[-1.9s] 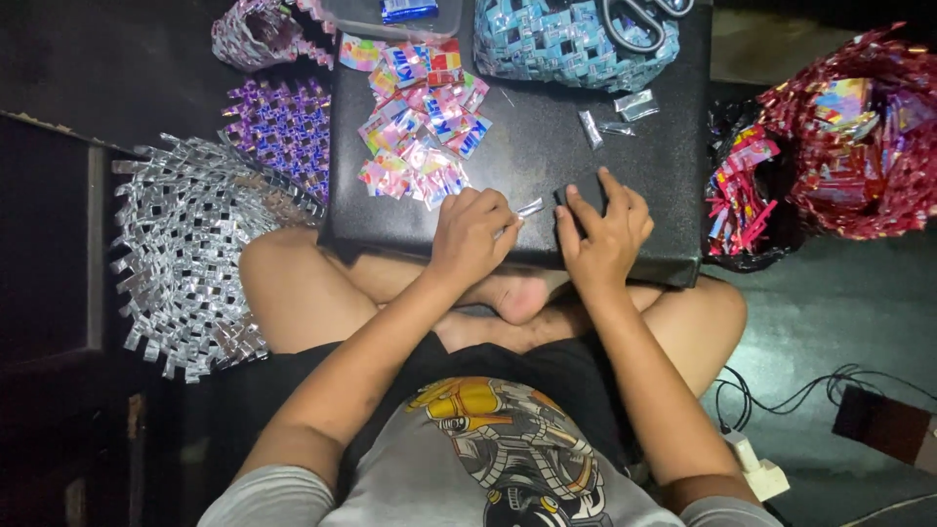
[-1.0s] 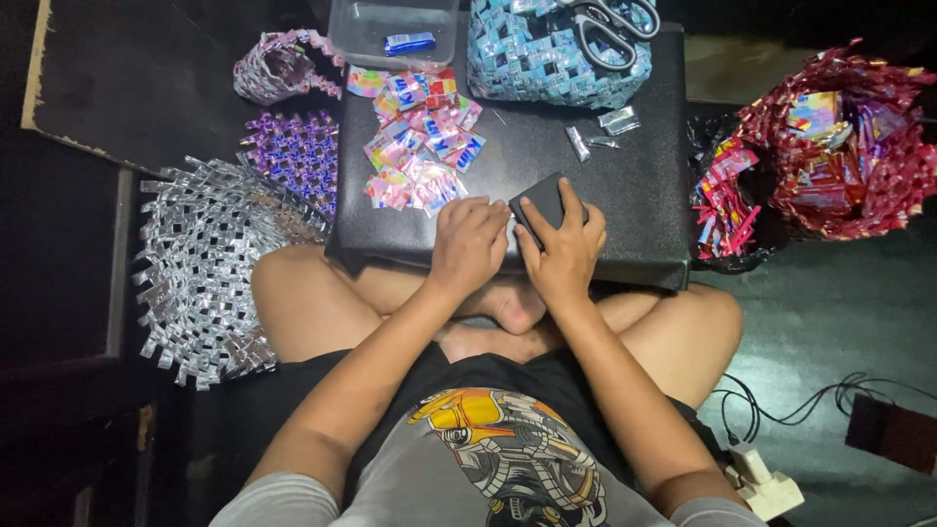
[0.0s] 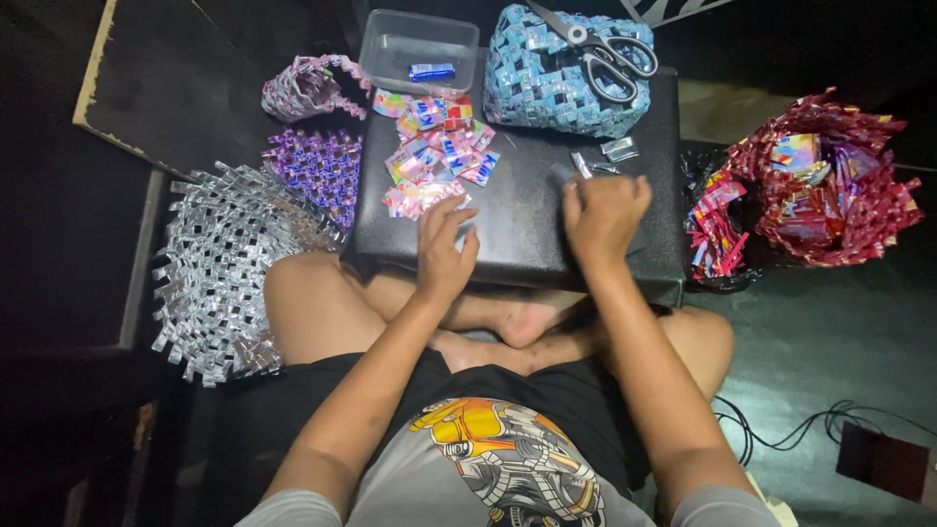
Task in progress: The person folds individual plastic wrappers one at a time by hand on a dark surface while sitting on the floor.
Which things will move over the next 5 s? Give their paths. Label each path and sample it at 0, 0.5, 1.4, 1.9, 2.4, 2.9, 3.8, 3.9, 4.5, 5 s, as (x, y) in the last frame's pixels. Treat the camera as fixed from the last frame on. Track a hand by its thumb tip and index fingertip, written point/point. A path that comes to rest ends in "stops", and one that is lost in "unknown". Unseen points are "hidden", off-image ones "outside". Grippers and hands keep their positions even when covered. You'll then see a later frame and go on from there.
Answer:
folded silver wrapper strip: (555, 197) (595, 146) stops
pink-purple wrapper with silver lining: hidden hidden (506, 256) (513, 274) (515, 274) (519, 290) (513, 317) (511, 317) (513, 304) (492, 287)
left hand: (473, 228)/(475, 212) (455, 212)/(461, 197) (507, 252)/(502, 230) (509, 269)/(513, 249) (515, 277)/(504, 248) (512, 287)/(510, 268) (496, 317)/(500, 289) (495, 318)/(497, 291) (509, 321)/(505, 285) (487, 278)/(484, 265)
right hand: (569, 185)/(574, 183) (585, 182)/(591, 176) (526, 259)/(523, 247) (520, 283)/(524, 251) (531, 273)/(534, 275) (532, 281)/(526, 273) (538, 337)/(519, 285) (526, 329)/(520, 289) (526, 298)/(529, 290) (498, 300)/(505, 304)

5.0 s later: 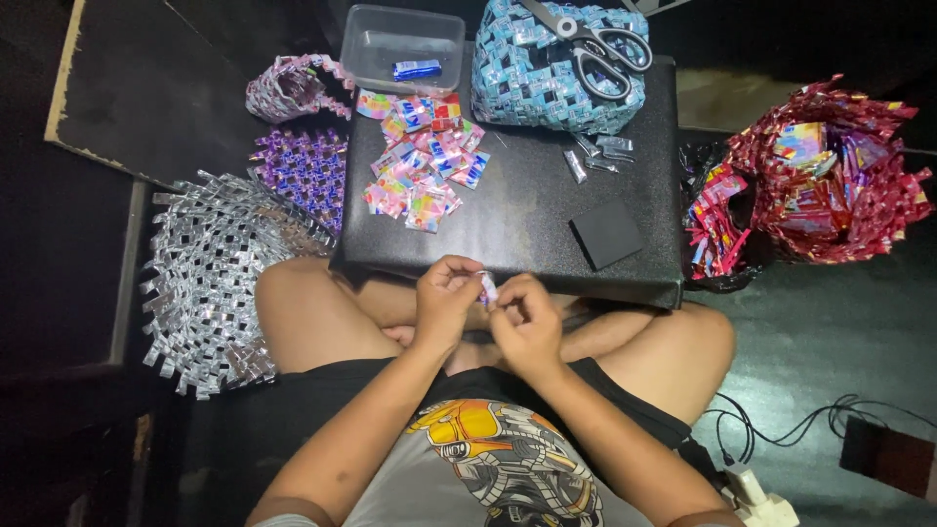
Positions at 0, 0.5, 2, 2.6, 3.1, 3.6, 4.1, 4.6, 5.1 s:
pink-purple wrapper with silver lining: (488, 290) (507, 268) (513, 311) (508, 304) (493, 308) (502, 298) (494, 287) (507, 275) (513, 276)
left hand: (483, 280)/(479, 268) (500, 285)/(491, 281) (509, 309)/(497, 317) (510, 305)/(497, 318) (496, 286)/(476, 312) (513, 307)/(492, 313) (493, 291)/(477, 286) (509, 289)/(493, 258) (505, 296)/(501, 252)
right hand: (493, 304)/(500, 308) (516, 276)/(529, 280) (511, 304)/(532, 313) (508, 295)/(516, 304) (495, 301)/(495, 295) (518, 290)/(531, 302) (530, 279)/(524, 260) (522, 273)/(520, 264) (522, 275)/(520, 290)

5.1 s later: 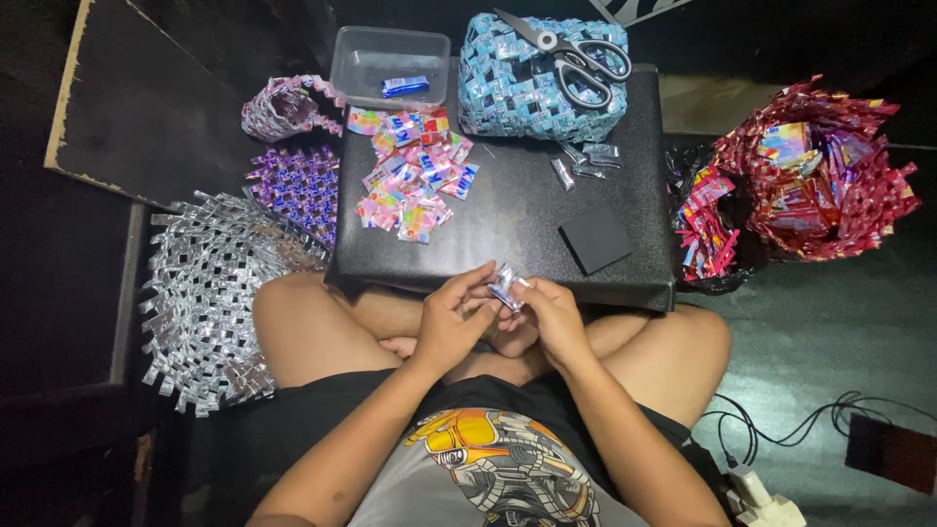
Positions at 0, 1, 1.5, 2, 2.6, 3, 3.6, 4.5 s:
pink-purple wrapper with silver lining: (507, 287) (503, 313) (513, 324) (503, 310) (489, 316) (487, 322) (496, 317) (497, 320)
left hand: (500, 307)/(494, 263) (489, 310)/(486, 305) (499, 328)/(490, 329) (493, 311)/(497, 294) (477, 314)/(473, 309) (473, 325)/(463, 323) (487, 321)/(484, 308) (496, 325)/(487, 319)
right hand: (516, 285)/(514, 301) (497, 306)/(504, 326) (511, 299)/(514, 329) (509, 296)/(514, 319) (498, 312)/(512, 334) (492, 318)/(506, 334) (507, 305)/(503, 304) (504, 311)/(513, 326)

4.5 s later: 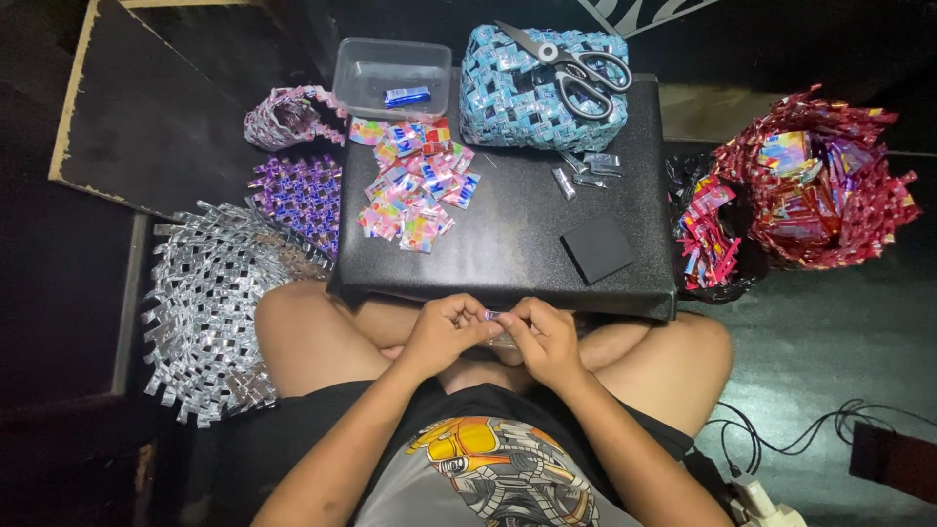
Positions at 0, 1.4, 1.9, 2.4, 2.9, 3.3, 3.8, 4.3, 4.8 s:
pink-purple wrapper with silver lining: (495, 325) (501, 317) (499, 317) (502, 321) (503, 322) (503, 312) (501, 307) (494, 317) (511, 323)
left hand: (495, 330)/(485, 324) (491, 322)/(492, 314) (484, 316)/(484, 288) (482, 324)/(483, 290) (483, 321)/(487, 292) (483, 311)/(487, 294) (482, 302)/(487, 292) (478, 307)/(473, 293) (502, 325)/(501, 314)
right hand: (502, 316)/(510, 331) (497, 321)/(510, 320) (501, 324)/(502, 319) (494, 327)/(497, 317) (493, 333)/(500, 319) (502, 325)/(515, 302) (497, 329)/(507, 325) (505, 334)/(512, 335) (503, 338)/(512, 332)

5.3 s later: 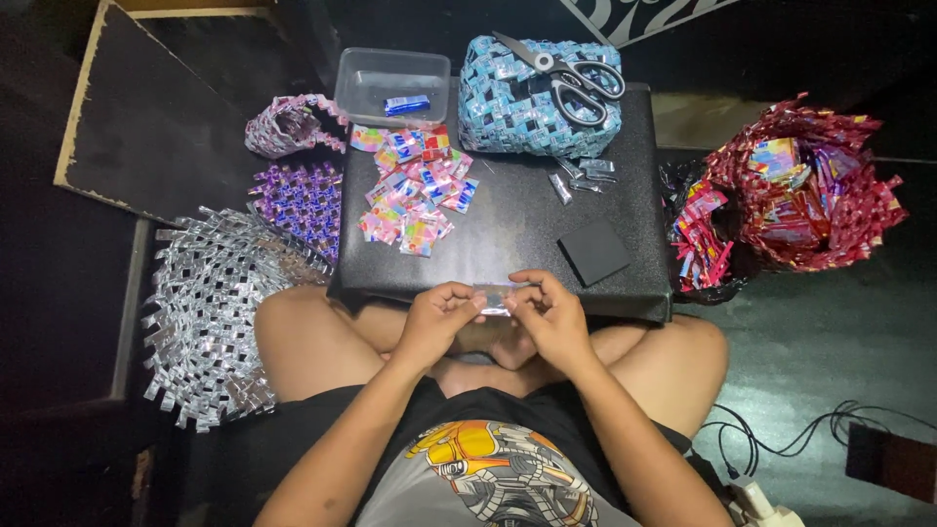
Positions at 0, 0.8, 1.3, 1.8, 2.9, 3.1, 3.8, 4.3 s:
pink-purple wrapper with silver lining: (493, 302) (487, 312) (476, 322) (477, 316) (492, 301) (488, 302) (501, 287) (501, 277)
left hand: (480, 305)/(480, 298) (506, 327)/(497, 289) (488, 307)/(484, 313) (480, 290)/(475, 315) (486, 313)/(483, 310) (474, 308)/(478, 302) (488, 285)/(489, 278) (480, 271)/(485, 267)
right hand: (510, 306)/(510, 281) (508, 327)/(502, 298) (498, 324)/(485, 304) (489, 323)/(483, 294) (509, 305)/(511, 313) (506, 318)/(504, 292) (512, 290)/(510, 274) (523, 271)/(518, 265)

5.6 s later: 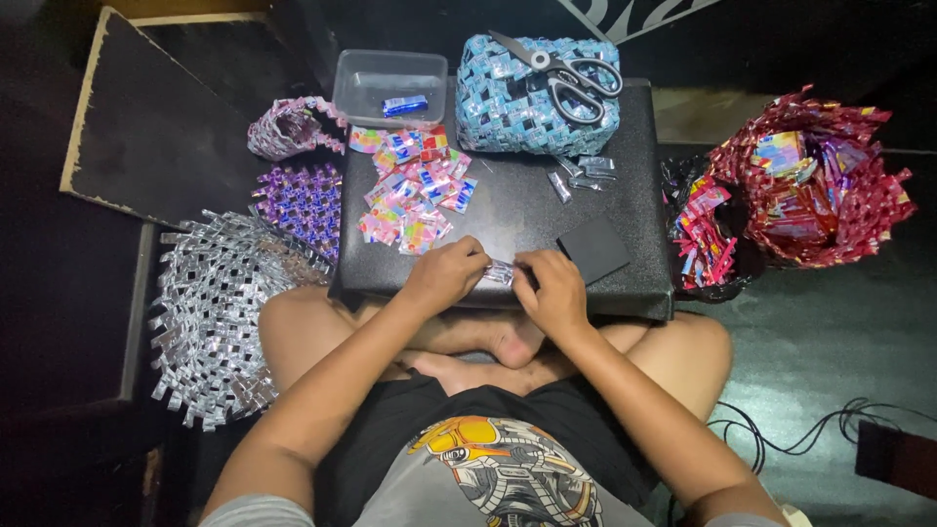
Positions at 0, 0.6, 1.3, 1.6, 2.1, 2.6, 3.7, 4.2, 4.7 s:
black square pressing block: (594, 250) (594, 250) (594, 250) (594, 250) (594, 250) (525, 268) (529, 269) (528, 279) (571, 274)
left hand: (480, 266)/(481, 268) (482, 266)/(479, 270) (490, 271)/(485, 266) (488, 268)/(485, 261) (495, 267)/(491, 250) (494, 267)/(494, 245) (498, 278)/(496, 246) (493, 277)/(493, 244) (488, 270)/(495, 239)
right hand: (515, 270)/(516, 262) (504, 280)/(504, 270) (502, 274)/(505, 271) (504, 283)/(504, 275) (503, 299)/(502, 285) (506, 290)/(509, 261) (504, 291)/(507, 267) (509, 301)/(508, 276) (552, 285)/(553, 259)

